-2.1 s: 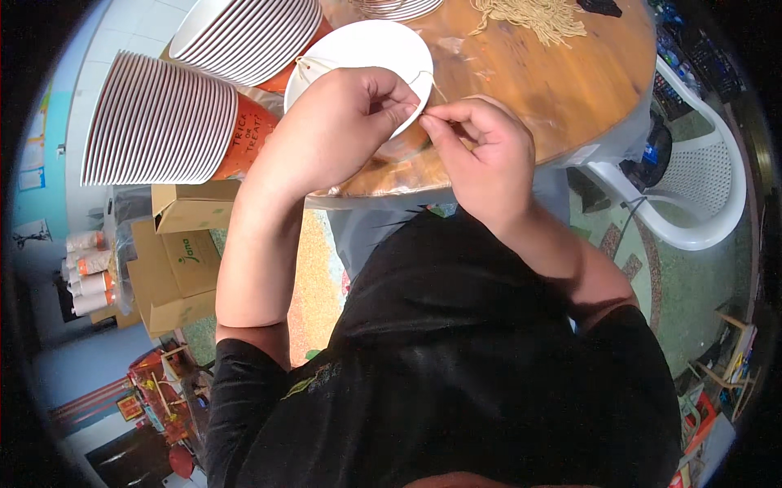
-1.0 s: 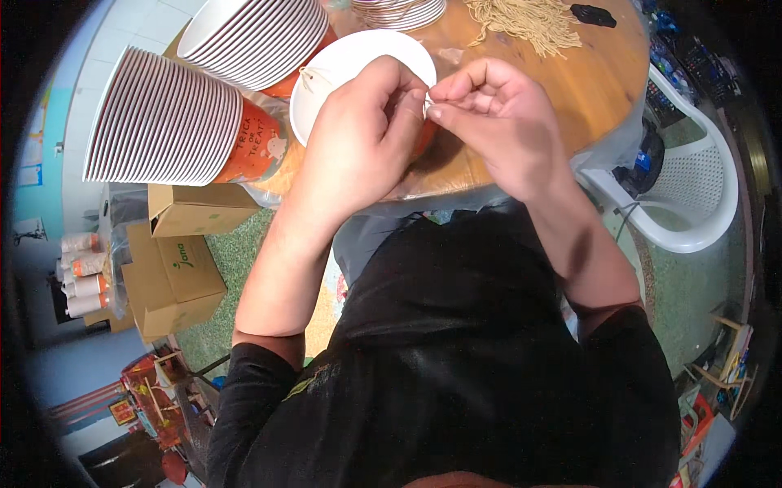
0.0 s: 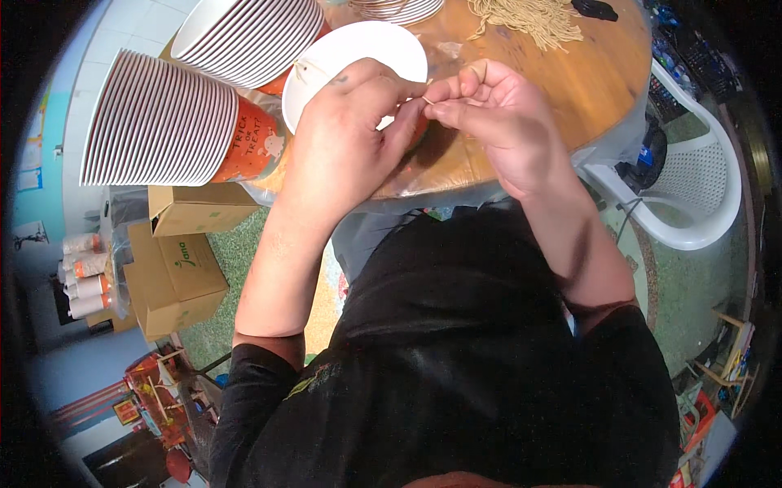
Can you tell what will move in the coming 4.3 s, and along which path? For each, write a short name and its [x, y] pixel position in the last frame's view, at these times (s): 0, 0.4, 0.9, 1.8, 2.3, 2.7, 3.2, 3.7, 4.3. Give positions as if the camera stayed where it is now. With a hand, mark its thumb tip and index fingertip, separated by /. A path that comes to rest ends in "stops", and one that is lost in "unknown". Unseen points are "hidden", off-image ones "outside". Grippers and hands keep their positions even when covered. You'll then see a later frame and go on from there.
orange Halloween paper bucket: [354, 67] [357, 67] [357, 64] [367, 67] [381, 70] [374, 59] [375, 80] [377, 86] [373, 87]
piece of tan twine: [426, 100] [429, 102] [423, 106] [428, 123] [412, 91] [421, 84] [412, 91] [435, 70] [431, 76]
left hand: [415, 107]/[416, 91] [414, 107]/[410, 99] [407, 95]/[408, 104] [414, 91]/[413, 65] [401, 81]/[393, 51] [415, 100]/[416, 86] [417, 73]/[404, 48] [413, 73]/[402, 45] [417, 97]/[418, 81]
right hand: [441, 101]/[459, 90] [440, 104]/[451, 96] [434, 127]/[450, 116] [442, 131]/[442, 129] [428, 100]/[432, 87] [428, 85]/[426, 75] [419, 99]/[417, 94] [430, 92]/[420, 92] [437, 83]/[426, 82]

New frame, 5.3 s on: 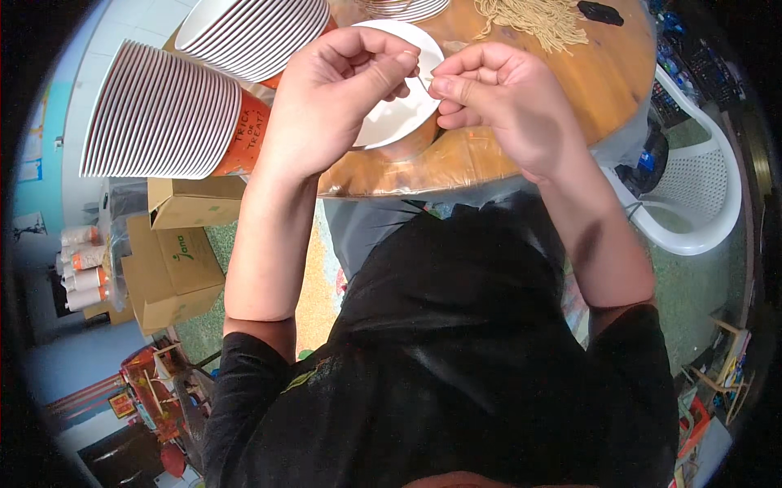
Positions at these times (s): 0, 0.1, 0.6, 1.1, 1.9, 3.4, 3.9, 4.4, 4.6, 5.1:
orange Halloween paper bucket: [389, 98] [389, 102] [384, 116] [366, 105] [357, 104] [354, 90] [361, 98] [430, 51] outside outside
piece of tan twine: [426, 78] [424, 69] [459, 60] [457, 73] [443, 101] [429, 156] [403, 147] [322, 87] [355, 16] hidden
left hand: [404, 58]/[412, 56] [407, 58]/[414, 54] [439, 81]/[444, 64] [426, 103]/[434, 64] [430, 103]/[436, 70] [423, 102]/[417, 91] [415, 186]/[406, 127] [357, 96]/[340, 79] [391, 59]/[379, 36] outside
right hand: [439, 79]/[435, 77] [436, 76]/[432, 77] [431, 93]/[424, 91] [455, 85]/[441, 89] [460, 113]/[460, 97] [442, 159]/[454, 156] [440, 156]/[449, 129] [462, 133]/[546, 16] [483, 0]/outside unknown

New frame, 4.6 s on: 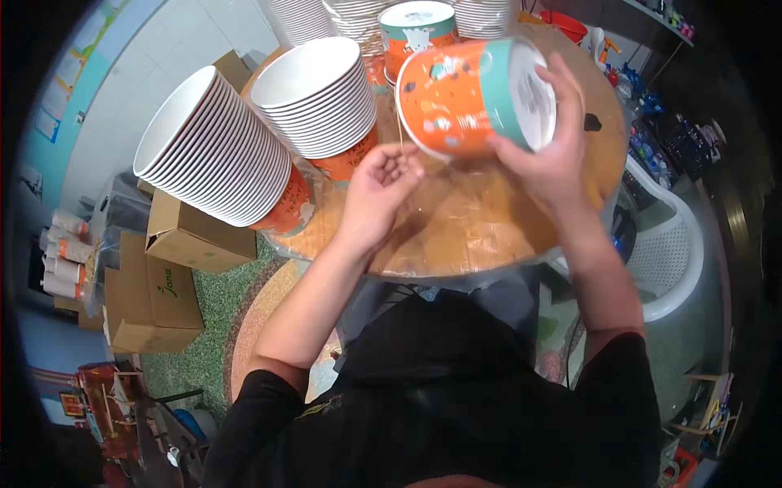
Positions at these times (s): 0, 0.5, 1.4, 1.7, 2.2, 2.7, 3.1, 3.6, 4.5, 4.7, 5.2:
orange Halloween paper bucket: [474, 98] [417, 20] [424, 66] stops
orange Halloween paper bucket: [313, 88] [313, 88] [305, 84] [296, 87] [289, 81] [355, 140] [415, 198] [404, 184] stops
piece of tan twine: hidden hidden hidden hidden hidden hidden hidden hidden [487, 200] [471, 213] [459, 220]
left hand: [420, 169]/[413, 147] [401, 87]/[407, 76] [191, 351]/outside [211, 397]/outside [263, 419]/[459, 468] [388, 258]/[377, 239] [425, 273]/[418, 251] [387, 239]/[400, 228] [453, 282]/[445, 252] [461, 281]/[447, 244] [438, 278]/[431, 267]
right hand: [492, 134]/[543, 66] [413, 9]/outside [318, 101]/[325, 88] [312, 95]/[324, 93] [303, 77]/[313, 77] [475, 55]/outside [457, 249]/[448, 238] [513, 143]/[520, 141] [487, 222]/[478, 228] [469, 232]/[460, 234] [455, 262]/[470, 240]

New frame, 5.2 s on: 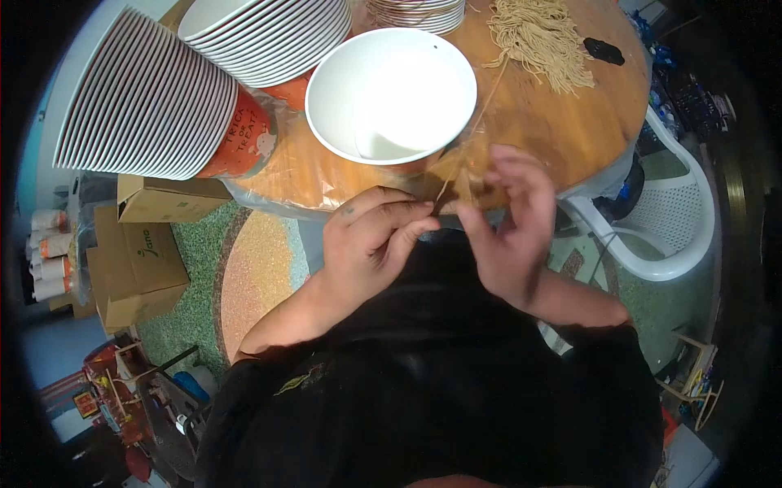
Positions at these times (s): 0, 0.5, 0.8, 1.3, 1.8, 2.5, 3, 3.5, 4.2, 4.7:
orange Halloween paper bucket: [391, 99] [391, 99] [391, 99] [404, 93] [386, 86] [385, 82] [388, 79] [389, 86] [387, 83] [396, 82]
piece of tan twine: [464, 146] [446, 207] [530, 158] [489, 120] [458, 139] [446, 136] [439, 138] [447, 127] [445, 156] [459, 118]
left hand: [436, 223]/[427, 209] [459, 230]/[439, 216] [504, 177]/[492, 121] [424, 181]/[436, 127] [438, 152]/[442, 111] [436, 128]/[434, 122] [430, 125]/[422, 126] [436, 125]/[410, 141] [424, 117]/[421, 109] [441, 127]/[442, 116]
right hand: [459, 204]/[480, 176] [456, 212]/[456, 203] [565, 113]/[557, 112] [498, 126]/[492, 118] [465, 144]/[467, 140] [449, 143]/[454, 142] [440, 144]/[447, 144] [440, 145]/[442, 143] [472, 171]/[473, 164] [482, 105]/[491, 100]

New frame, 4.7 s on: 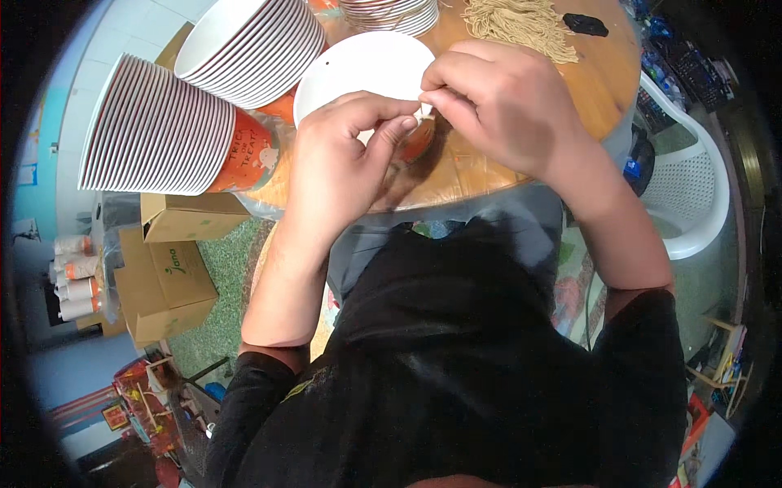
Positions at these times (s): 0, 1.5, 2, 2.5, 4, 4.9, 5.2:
orange Halloween paper bucket: [365, 88] [379, 78] [379, 80] [379, 78] [385, 72] [379, 71] [374, 72]
piece of tan twine: [422, 110] [416, 107] [423, 118] [429, 115] [431, 119] [423, 100] [405, 118]
left hand: [409, 121]/[409, 111] [409, 111]/[409, 111] [422, 138]/[414, 113] [413, 122]/[415, 115] [428, 95]/[423, 89] [411, 99]/[420, 81] [413, 101]/[421, 85]
right hand: [438, 93]/[446, 87] [421, 128]/[429, 117] [429, 119]/[427, 123] [432, 116]/[429, 98] [431, 138]/[434, 130] [428, 110]/[426, 114] [429, 108]/[425, 108]

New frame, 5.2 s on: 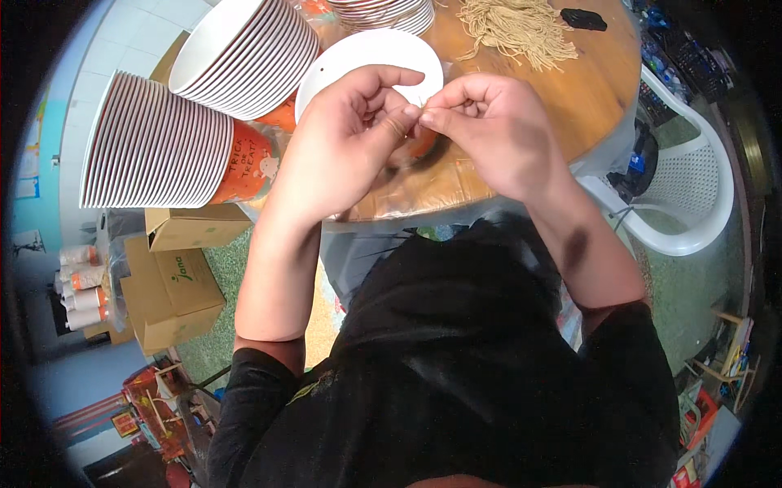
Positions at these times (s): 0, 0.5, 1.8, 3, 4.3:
orange Halloween paper bucket: [370, 79] [370, 76] [372, 77] [381, 73] [363, 115]
piece of tan twine: [403, 124] [407, 120] [431, 105] [445, 153] [436, 97]
left hand: [410, 107]/[419, 90] [414, 105]/[421, 105] [411, 99]/[410, 93] [415, 105]/[407, 98] [298, 160]/[273, 154]
right hand: [427, 114]/[424, 113] [437, 111]/[443, 89] [431, 109]/[441, 106] [467, 191]/[496, 183] [541, 78]/[536, 82]

